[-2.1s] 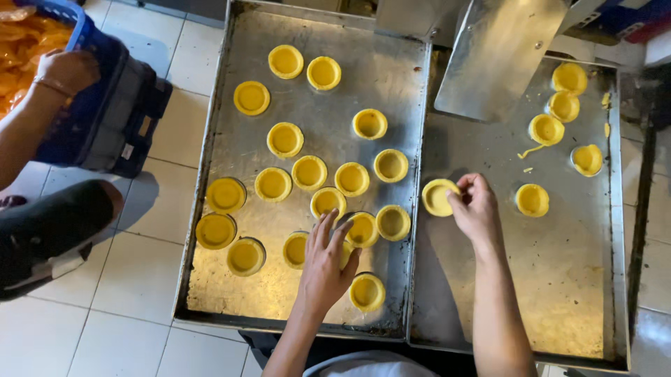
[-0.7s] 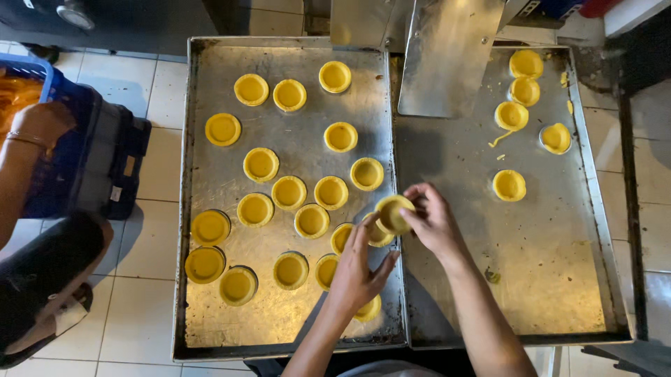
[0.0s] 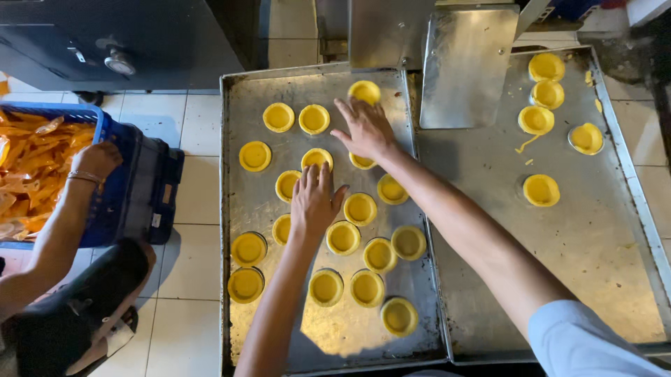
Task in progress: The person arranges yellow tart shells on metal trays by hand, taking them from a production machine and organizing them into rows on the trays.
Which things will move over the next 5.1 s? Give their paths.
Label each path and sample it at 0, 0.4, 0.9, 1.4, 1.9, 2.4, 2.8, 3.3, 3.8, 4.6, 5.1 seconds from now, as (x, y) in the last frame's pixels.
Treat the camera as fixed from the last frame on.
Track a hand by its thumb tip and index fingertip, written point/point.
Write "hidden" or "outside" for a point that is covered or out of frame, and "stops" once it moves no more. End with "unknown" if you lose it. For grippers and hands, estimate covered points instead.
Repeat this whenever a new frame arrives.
yellow tart shell: (278, 117) (278, 117) (288, 147) (300, 118) (333, 88) stops
yellow tart shell: (313, 119) (313, 119) (316, 119) (363, 84) stops
yellow tart shell: (364, 94) (375, 107) (338, 96) (391, 83) stops
yellow tart shell: (255, 156) (255, 156) (255, 156) (255, 156) (255, 156) (255, 156) (244, 161) (250, 162) (244, 132) (249, 93) (249, 93)
yellow tart shell: (317, 162) (285, 144) (246, 120) (270, 110) (306, 81) (302, 85) (302, 85) (302, 85) (302, 85) (304, 96) (305, 89)
yellow tart shell: (289, 186) (287, 191) (287, 191) (287, 191) (282, 190) (277, 189) (268, 143) (271, 143) (268, 118) (274, 91) (278, 91)
yellow tart shell: hidden (446, 185) (446, 185) (446, 185) (445, 203) (339, 146) stops
yellow tart shell: hidden hidden hidden hidden hidden hidden hidden hidden (463, 210) (468, 214) (308, 161)
left hand: (346, 188)/(328, 163) (326, 154)/(292, 139) (284, 147)/(274, 119) (315, 143)/(304, 113) (338, 110)/(319, 85) (309, 202)/(288, 176) (294, 146)/(258, 142) (302, 152)/(267, 147) (296, 129)/(261, 120) (322, 118)/(306, 91) (307, 123)/(299, 102)
right hand: (333, 129)/(337, 98) (322, 128)/(343, 95) (321, 145)/(318, 119) (354, 142)/(359, 118) (449, 205)/(457, 191) (386, 139)/(397, 123) (456, 182)/(477, 166) (376, 155)/(370, 137) (380, 164)/(362, 142) (473, 213)/(485, 206) (352, 152)/(359, 140)

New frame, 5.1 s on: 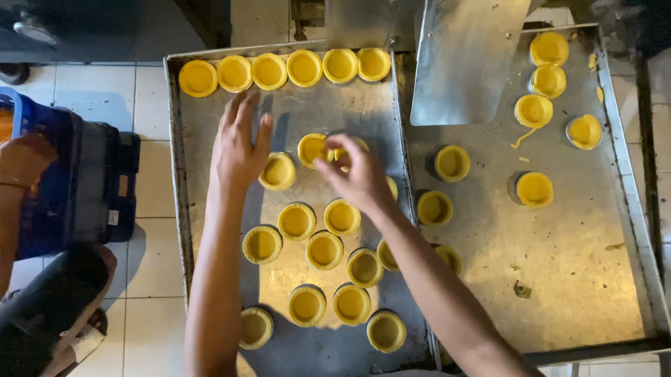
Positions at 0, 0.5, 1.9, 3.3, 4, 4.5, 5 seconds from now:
yellow tart shell: (353, 152) (353, 152) (379, 97) stops
yellow tart shell: (313, 151) (313, 151) (344, 103) stops
yellow tart shell: (262, 244) (262, 244) (262, 244) (262, 244) (262, 244) (245, 244) (293, 214)
yellow tart shell: (377, 194) (377, 194) (377, 194) (377, 194) (384, 192) (378, 143) (380, 131)
yellow tart shell: (296, 221) (296, 221) hidden (271, 171) (193, 123) stops
yellow tart shell: (277, 171) (263, 176) (274, 122) (270, 111) stops
yellow tart shell: (452, 163) (464, 191) (310, 112) (305, 107) stops
yellow tart shell: hidden hidden hidden (307, 163) (228, 112) stops
yellow tart shell: hidden hidden (436, 167) (433, 176) (286, 208) (342, 155) (347, 137)
left hand: (271, 125)/(260, 98) (303, 199)/(271, 169) (336, 137)/(303, 109) (322, 192)/(300, 159) (253, 131)/(218, 108) (302, 264)/(261, 236) (350, 254)/(330, 215)
right hand: (328, 160)/(337, 143) (467, 181)/(476, 170) (345, 134)/(358, 107) (443, 169)/(454, 157) (331, 234)/(355, 191) (330, 185)/(352, 151) (440, 190)/(455, 172)

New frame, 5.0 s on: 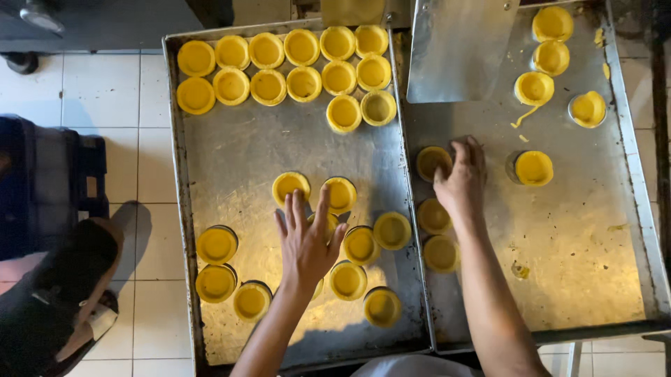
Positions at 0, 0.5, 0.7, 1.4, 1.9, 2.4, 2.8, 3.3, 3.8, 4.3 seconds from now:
yellow tart shell: (290, 190) (245, 175) (213, 146) (204, 167) (202, 127) stops
yellow tart shell: (338, 195) (283, 171) (248, 135) (236, 153) (238, 122) stops
yellow tart shell: (323, 225) (323, 225) (321, 228) (266, 173) (278, 122) stops
yellow tart shell: (305, 283) (305, 283) (305, 283) (305, 283) (305, 283) (303, 283) (305, 237) (287, 236) (261, 204) (275, 156)
yellow tart shell: (347, 280) (347, 280) (347, 280) (347, 280) (347, 280) (347, 280) (352, 279) (325, 240) (296, 190) (313, 152)
yellow tart shell: (433, 163) (330, 175) (330, 175) (279, 146) (313, 119) stops
yellow tart shell: hidden hidden hidden hidden (421, 146) (420, 156) (326, 195) (326, 195) (346, 168) (350, 146)
yellow tart shell: hidden hidden hidden hidden hidden (431, 186) (442, 198) (363, 165) (383, 161) (385, 145)
left hand: (346, 229)/(327, 190) (296, 199)/(274, 168) (267, 165)/(239, 138) (253, 178)/(222, 156) (252, 149)/(224, 120) (352, 317)/(325, 275) (368, 288)/(346, 241) (333, 276)/(312, 239) (328, 215)/(285, 190) (332, 182)/(306, 149)
right hand: (438, 167)/(453, 150) (358, 208)/(358, 177) (329, 268)/(316, 239) (274, 196)/(271, 165) (344, 141)/(353, 119) (428, 152)/(433, 137) (453, 189)/(466, 177) (358, 209)/(361, 174) (335, 200)/(350, 165) (424, 147)/(446, 123)

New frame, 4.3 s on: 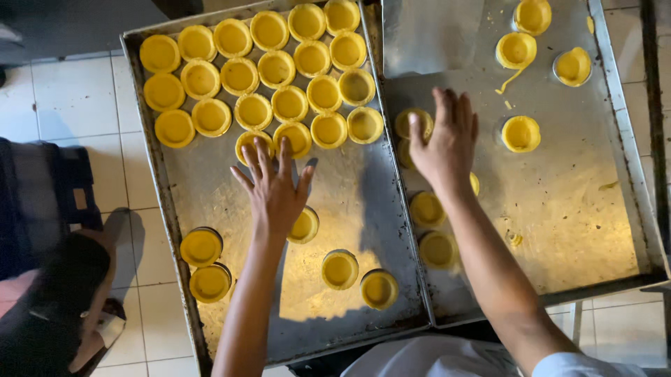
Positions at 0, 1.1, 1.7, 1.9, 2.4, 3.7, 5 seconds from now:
yellow tart shell: (200, 247) (214, 260) (177, 182) (174, 171) stops
yellow tart shell: (248, 298) (248, 298) (248, 298) (248, 298) hidden (285, 229) (303, 175)
yellow tart shell: (301, 224) (230, 276) (208, 174) (206, 162) stops
yellow tart shell: hidden (417, 183) (423, 181) (423, 188) (330, 207) (341, 187) (340, 171)
yellow tart shell: hidden hidden hidden (409, 130) (420, 129) (375, 171) (375, 160)
left hand: (314, 168)/(283, 137) (273, 284)/(244, 254) (245, 184)/(205, 167) (246, 171)/(202, 153) (257, 255)/(222, 227) (345, 253)/(306, 219) (256, 275)/(207, 268)
right hand: (404, 121)/(425, 93) (431, 194)/(428, 161) (427, 196)/(433, 162) (434, 197)/(439, 167) (412, 151)/(423, 125) (338, 222)/(336, 186) (417, 135)/(427, 118)

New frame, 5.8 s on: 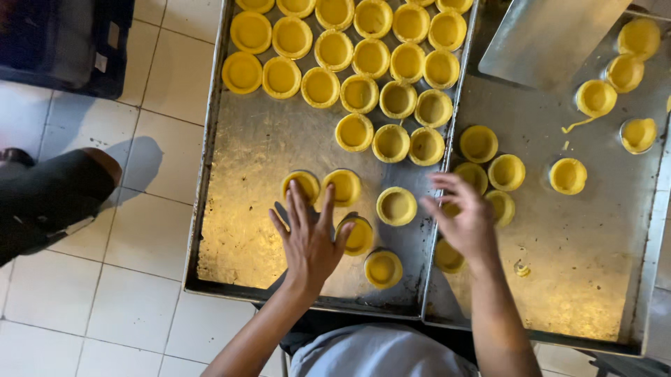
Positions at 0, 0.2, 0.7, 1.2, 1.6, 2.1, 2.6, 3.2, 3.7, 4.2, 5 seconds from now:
yellow tart shell: (301, 187) (257, 181) (273, 124) (278, 117) stops
yellow tart shell: (383, 269) (383, 269) (383, 269) (383, 269) (383, 269) (383, 269) (383, 269) (383, 269) (383, 269) (383, 269) (283, 237)
yellow tart shell: (355, 236) (355, 236) (355, 236) (355, 236) (355, 236) (355, 236) (347, 223) (257, 214) (346, 175) (348, 169) (348, 169)
yellow tart shell: (341, 187) (299, 172) (314, 125) (318, 128) (318, 125) (318, 125) (318, 125) (318, 125) (318, 125) hidden hidden
yellow tart shell: (396, 206) (396, 206) (396, 206) (396, 206) (396, 206) (396, 206) (396, 206) (410, 200) (424, 183) stops
yellow tart shell: hidden (483, 146) (449, 172) (335, 170) (252, 169) (241, 105) stops
yellow tart shell: hidden hidden hidden (504, 173) (518, 175) (345, 203) (296, 213) (224, 239) (309, 175) (310, 162) (310, 162)
yellow tart shell: hidden hidden hidden hidden hidden (489, 115) (412, 176) (348, 181) (386, 180) stops
yellow tart shell: hidden hidden hidden hidden hidden hidden hidden hidden (512, 124) (505, 126) (478, 192)
left hand: (353, 224)/(332, 185) (316, 205)/(288, 168) (330, 167)/(310, 126) (316, 165)/(302, 125) (299, 204)/(264, 167) (283, 149)/(259, 110) (349, 258)/(331, 215) (305, 240)/(260, 213) (370, 210)/(354, 174) (394, 246)/(392, 196) (324, 269)/(294, 234)
right hand: (436, 192)/(445, 176) (499, 138)/(517, 126) (448, 169)/(464, 153) (506, 147)/(524, 137) (516, 169)/(535, 163) (499, 117)/(524, 108) (421, 170)/(430, 161) (348, 216)/(381, 182) (372, 207)/(398, 178) (487, 127)/(516, 117) (481, 182)/(476, 193)

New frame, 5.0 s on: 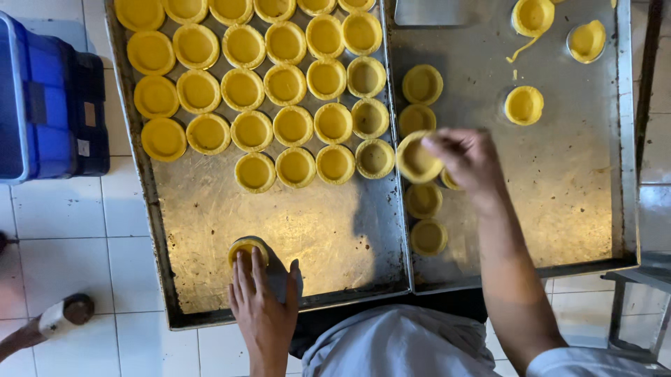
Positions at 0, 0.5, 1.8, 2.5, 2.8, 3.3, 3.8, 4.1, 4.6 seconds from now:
yellow tart shell: (248, 253) (256, 248) (170, 179) stops
yellow tart shell: (419, 156) (212, 170) stops
yellow tart shell: (421, 85) (422, 84) (306, 279) (290, 235) (234, 261) (199, 270) (241, 257) (268, 221) (262, 215)
yellow tart shell: hidden hidden (394, 188) (336, 231) (274, 243) (233, 239) (277, 235) (304, 206) (302, 209)
yellow tart shell: hidden hidden (415, 136) (400, 189) (360, 227) (338, 224) (316, 221) (343, 199) (342, 203)
yellow tart shell: hidden hidden hidden (414, 89) (419, 92) (323, 224) (365, 208) (381, 193) (380, 198)
left hand: (296, 273)/(257, 248) (320, 266)/(285, 232) (276, 237)/(252, 204) (354, 262)/(323, 229) (300, 271)/(261, 243) (276, 260)/(222, 248) (316, 261)/(266, 239) (335, 239)/(293, 211) (321, 236)/(290, 204)
right hand: (423, 143)/(424, 155) (427, 87)/(439, 66) (392, 180)/(397, 159) (401, 179)/(408, 166) (420, 93)/(434, 77) (329, 219)/(334, 202) (317, 261)/(323, 217) (333, 234)/(353, 192) (417, 149)/(440, 130)

